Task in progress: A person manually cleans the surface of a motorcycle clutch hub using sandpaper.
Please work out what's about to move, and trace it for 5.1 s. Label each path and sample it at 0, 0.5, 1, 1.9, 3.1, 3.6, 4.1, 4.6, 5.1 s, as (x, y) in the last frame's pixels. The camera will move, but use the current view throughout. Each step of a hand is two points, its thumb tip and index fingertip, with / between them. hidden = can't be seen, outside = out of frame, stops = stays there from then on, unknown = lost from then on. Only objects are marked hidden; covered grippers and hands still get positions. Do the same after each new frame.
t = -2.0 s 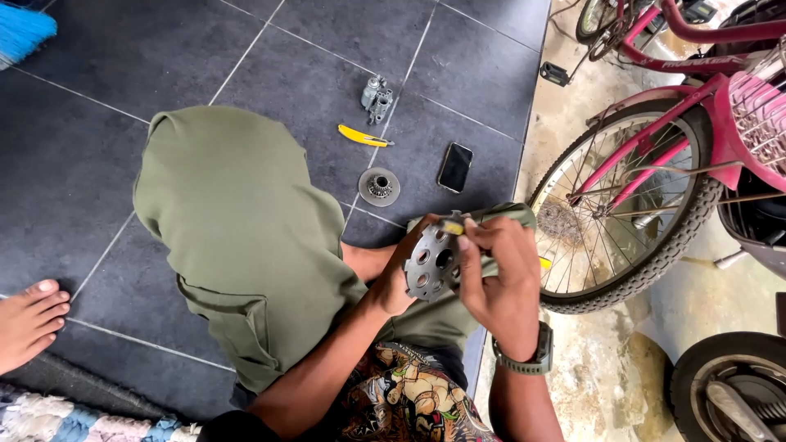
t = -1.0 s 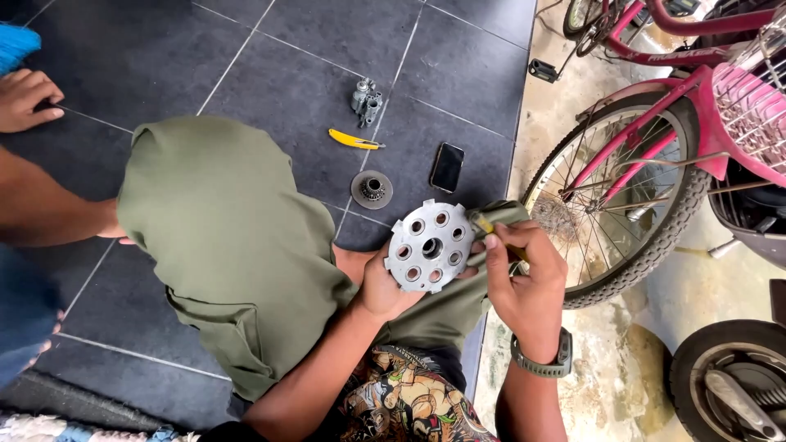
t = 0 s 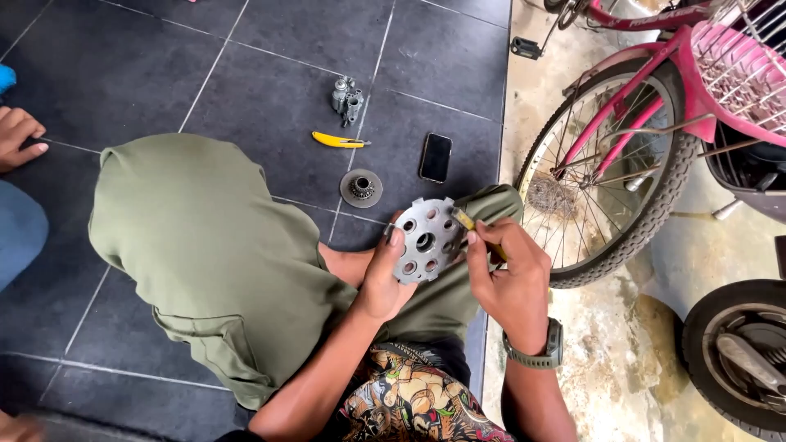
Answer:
round metal clutch hub with holes: (425, 241) (439, 251) (448, 258) (465, 269) (467, 270) (475, 277) (469, 274) (466, 275) (474, 283)
small yellow-handled brush: (467, 221) (475, 219) (492, 233) (517, 244) (516, 244) (517, 249) stops
left hand: (400, 234)/(427, 203) (419, 245)/(443, 216) (426, 252)/(454, 227) (443, 260)/(472, 239) (448, 264)/(471, 246) (453, 266)/(481, 251) (448, 264)/(473, 250) (440, 265)/(468, 251) (453, 269)/(481, 258)
right hand: (473, 228)/(474, 237) (484, 225)/(481, 232) (496, 251)/(506, 256) (520, 264)/(526, 263) (519, 263)/(524, 265) (520, 268)/(526, 269) (516, 268)/(523, 269) (521, 269)/(527, 276) (521, 269)/(526, 268)

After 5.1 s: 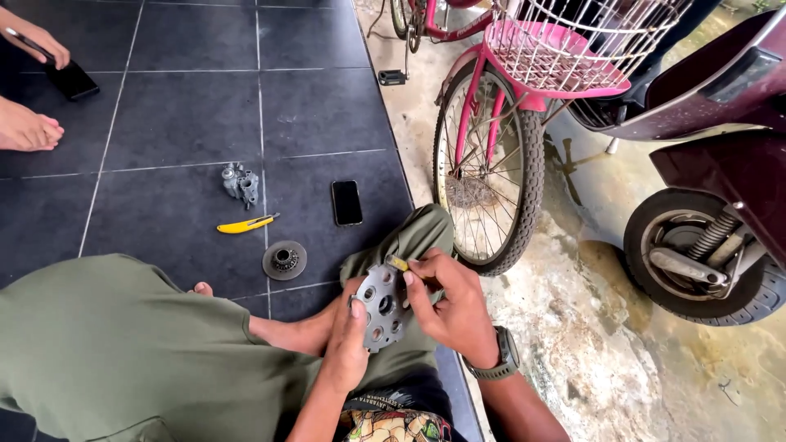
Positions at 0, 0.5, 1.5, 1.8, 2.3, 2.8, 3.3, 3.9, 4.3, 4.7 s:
round metal clutch hub with holes: (383, 306) (368, 299) (374, 303) (374, 300) (386, 305) (380, 302) (380, 302) (386, 301) (373, 289) (362, 281)
left hand: (355, 304)/(385, 279) (334, 300)/(366, 270) (346, 301)/(374, 278) (338, 303)/(369, 269) (357, 307)/(384, 279) (345, 305)/(377, 275) (343, 305)/(375, 271) (338, 302)/(382, 271) (312, 292)/(377, 254) (302, 288)/(363, 254)
right hand: (410, 278)/(413, 276) (408, 279)/(411, 277) (408, 280)/(411, 278) (411, 283)/(416, 283) (414, 278)/(418, 278) (415, 278)/(419, 278) (416, 277)/(420, 276) stops

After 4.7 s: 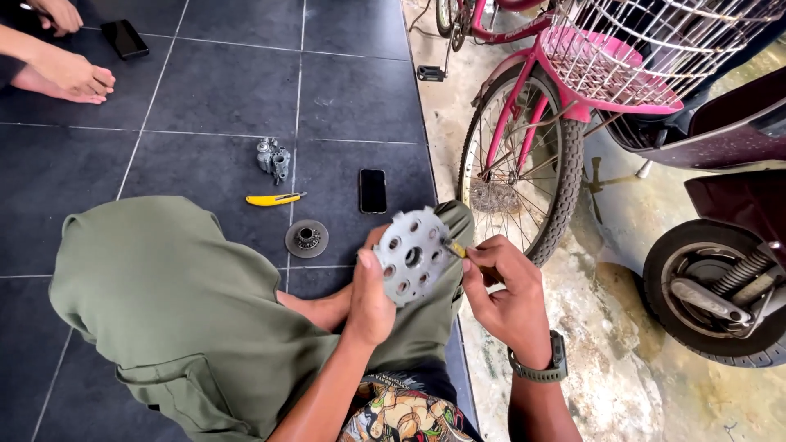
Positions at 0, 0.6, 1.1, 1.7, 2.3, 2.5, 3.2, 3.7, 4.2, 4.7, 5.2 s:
round metal clutch hub with holes: (411, 255) (434, 206) (429, 215) (440, 217) (436, 228) (432, 227) (447, 232) (441, 232) (434, 233) (441, 232) (429, 220)
small yellow-handled brush: (458, 250) (483, 230) (477, 236) (468, 258) (452, 273) (457, 267) (484, 254) (477, 252) (473, 258) (473, 256) (468, 243)
left hand: (357, 253)/(414, 231) (385, 176)/(435, 176) (382, 188)/(431, 186) (405, 209)/(442, 187) (391, 212)/(437, 192) (384, 221)/(425, 191) (399, 224)/(431, 199) (391, 227)/(440, 197) (380, 226)/(422, 195) (391, 224)/(440, 188) (392, 205)/(426, 167)
right hand: (465, 256)/(464, 262) (489, 237)/(488, 241) (483, 241)/(482, 249) (471, 271)/(477, 281) (460, 286)/(463, 284) (464, 280)/(469, 285) (488, 269)/(491, 270) (484, 269)/(486, 268) (476, 272)/(477, 275) (477, 270)/(482, 272) (478, 250)/(473, 255)

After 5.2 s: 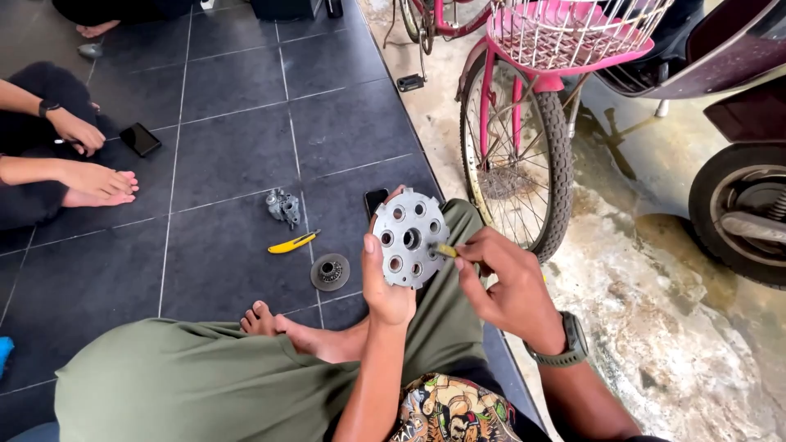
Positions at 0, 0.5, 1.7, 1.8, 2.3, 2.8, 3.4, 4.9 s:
round metal clutch hub with holes: (409, 238) (415, 238) (416, 255) (418, 256) (418, 268) (406, 269) (404, 267) (417, 270)
small yellow-handled brush: (448, 250) (441, 254) (439, 281) (446, 271) (449, 282) (433, 289) (431, 274) (420, 277)
left hand: (369, 237)/(392, 190) (366, 233)/(408, 189) (363, 247)/(404, 199) (370, 248)/(408, 203) (368, 259)/(409, 216) (351, 264)/(398, 218) (347, 263)/(397, 218) (365, 264)/(413, 222)
right hand: (460, 254)/(457, 260) (452, 260)/(454, 267) (452, 286)/(455, 285) (458, 275)/(458, 275) (459, 285)/(463, 288) (447, 290)/(454, 291) (446, 278)/(451, 283) (432, 283)/(438, 278)

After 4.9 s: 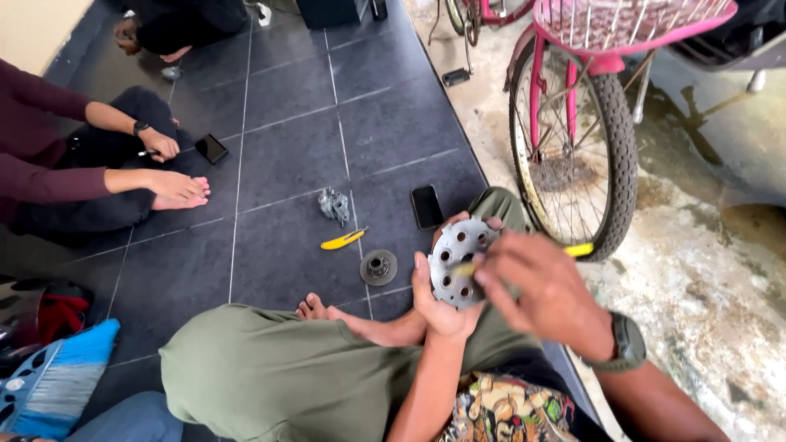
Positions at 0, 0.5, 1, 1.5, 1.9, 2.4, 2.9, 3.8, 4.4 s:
small yellow-handled brush: (468, 269) (474, 257) (489, 247) (488, 249) (492, 241) (480, 237) (477, 230) (459, 248) (462, 244)
left hand: (413, 256)/(460, 214) (417, 255)/(464, 213) (424, 252)/(474, 214) (423, 256)/(474, 215) (432, 254)/(476, 215) (419, 260)/(463, 222) (422, 261)/(453, 230) (420, 259)/(458, 242) (419, 260)/(457, 240)
right hand: (480, 275)/(486, 270) (487, 262)/(491, 264) (501, 252)/(504, 260) (498, 255)/(500, 260) (505, 246)/(505, 251) (490, 243)/(491, 244) (490, 235)/(490, 243) (470, 252)/(472, 260) (469, 249)/(470, 255)

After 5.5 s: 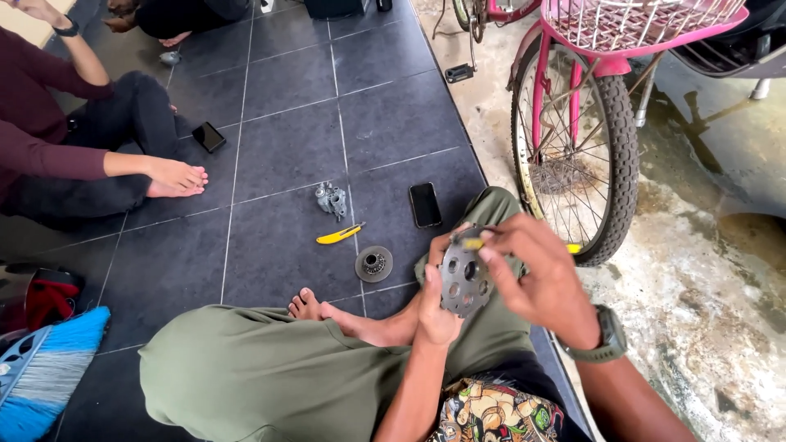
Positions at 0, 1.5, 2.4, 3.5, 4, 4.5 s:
round metal clutch hub with holes: (465, 270) (465, 279) (453, 274) (453, 274) (453, 280) (453, 282)
small yellow-handled brush: (474, 244) (466, 256) (465, 244) (480, 227) (468, 249) (469, 250)
left hand: (424, 269)/(464, 230) (441, 276)/(466, 230) (409, 273)/(453, 228) (412, 285)/(441, 232) (413, 293)/(456, 261) (416, 292)/(450, 261)
right hand: (483, 247)/(482, 245) (474, 261)/(473, 256) (473, 250)/(475, 251) (492, 234)/(492, 245) (477, 254)/(480, 263) (481, 250)/(484, 265)

